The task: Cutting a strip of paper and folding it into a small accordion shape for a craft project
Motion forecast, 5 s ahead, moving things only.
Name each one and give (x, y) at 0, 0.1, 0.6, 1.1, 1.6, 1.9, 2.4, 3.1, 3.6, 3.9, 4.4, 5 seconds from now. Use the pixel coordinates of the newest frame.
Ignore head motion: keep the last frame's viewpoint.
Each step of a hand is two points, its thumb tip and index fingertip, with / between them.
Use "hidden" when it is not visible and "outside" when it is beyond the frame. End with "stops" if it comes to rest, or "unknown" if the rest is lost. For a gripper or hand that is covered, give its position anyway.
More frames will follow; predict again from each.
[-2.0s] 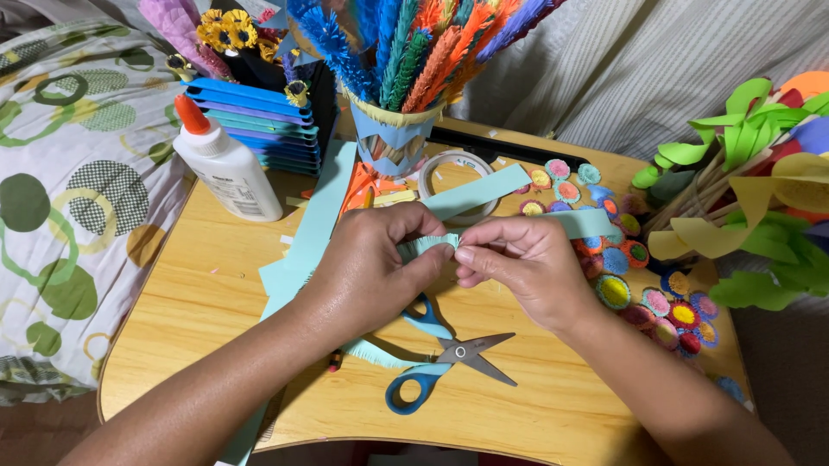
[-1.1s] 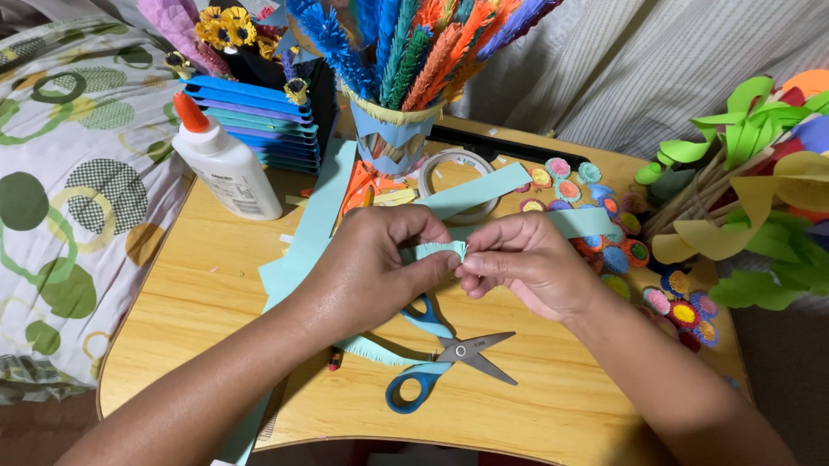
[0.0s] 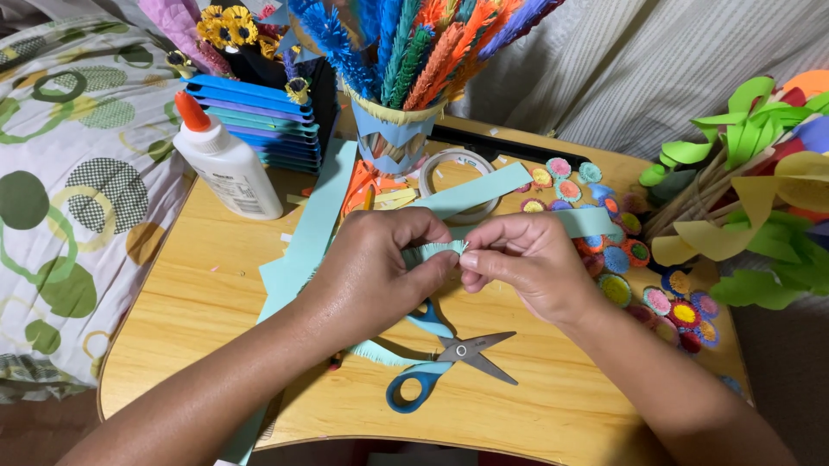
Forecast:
fringed mint-green paper strip: (434, 249) (434, 249) (433, 246) (424, 237) (423, 234) (425, 235) (427, 237) (430, 238) stops
left hand: (448, 257)/(445, 256) (447, 257)/(446, 254) (447, 253)/(443, 252) (440, 246)/(434, 245) (446, 239)/(436, 238) (448, 243)/(441, 236) (438, 244)/(442, 234) (440, 247)/(441, 236) (444, 245)/(443, 237) (442, 247)/(442, 240) stops
right hand: (466, 263)/(463, 250) (464, 261)/(462, 250) (459, 257)/(460, 246) (446, 256)/(441, 249) (446, 249)/(443, 244) (450, 249)/(449, 240) (447, 251)/(447, 240) (454, 249)/(456, 245) (453, 253)/(457, 247) stops

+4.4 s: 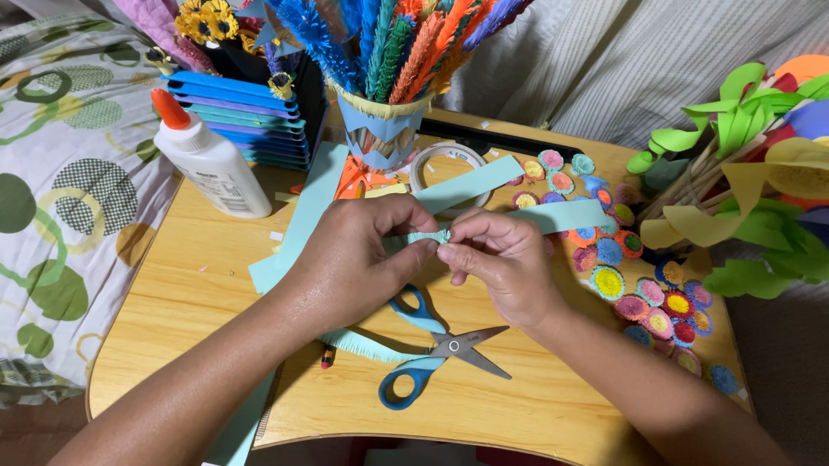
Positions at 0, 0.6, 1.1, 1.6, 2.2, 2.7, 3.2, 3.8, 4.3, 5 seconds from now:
left hand: (428, 242)/(431, 237) (426, 246)/(429, 240) (429, 246)/(431, 243) (426, 241)/(429, 241) (425, 241)/(425, 224) (417, 236)/(423, 212) (417, 240)/(424, 217) (422, 242)/(423, 216) (437, 244)/(434, 227) (431, 243)/(434, 232)
right hand: (440, 248)/(447, 243) (440, 249)/(448, 245) (442, 245)/(447, 241) (443, 244)/(437, 225) (448, 239)/(446, 231) (454, 232)/(457, 225) (452, 233)/(456, 229) (453, 237)/(457, 233) (452, 255)/(454, 244) (447, 247)/(456, 239)

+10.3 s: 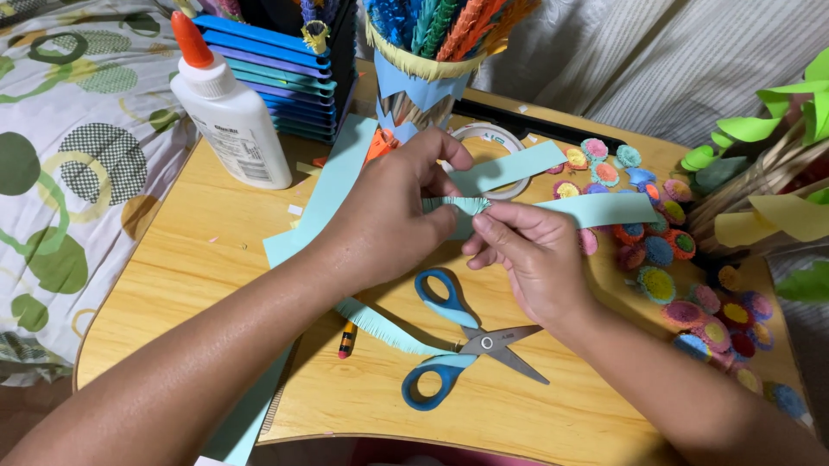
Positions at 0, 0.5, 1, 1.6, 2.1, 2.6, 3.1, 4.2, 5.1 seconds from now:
fringed mint-green paper strip: (449, 203) (451, 206) (450, 208) (457, 206) (468, 205) (458, 206) stops
left hand: (455, 213)/(466, 170) (450, 215)/(464, 173) (458, 218)/(466, 179) (463, 214)/(467, 178) (465, 215)/(469, 179) (461, 215)/(470, 173) (472, 216)/(473, 183) (462, 214)/(471, 180) (464, 220)/(473, 182)
right hand: (477, 225)/(471, 215) (478, 226)/(477, 218) (477, 225)/(477, 222) (482, 227)/(472, 221) (483, 223)/(476, 213) (483, 218)/(483, 212) (486, 221)/(483, 217) stops

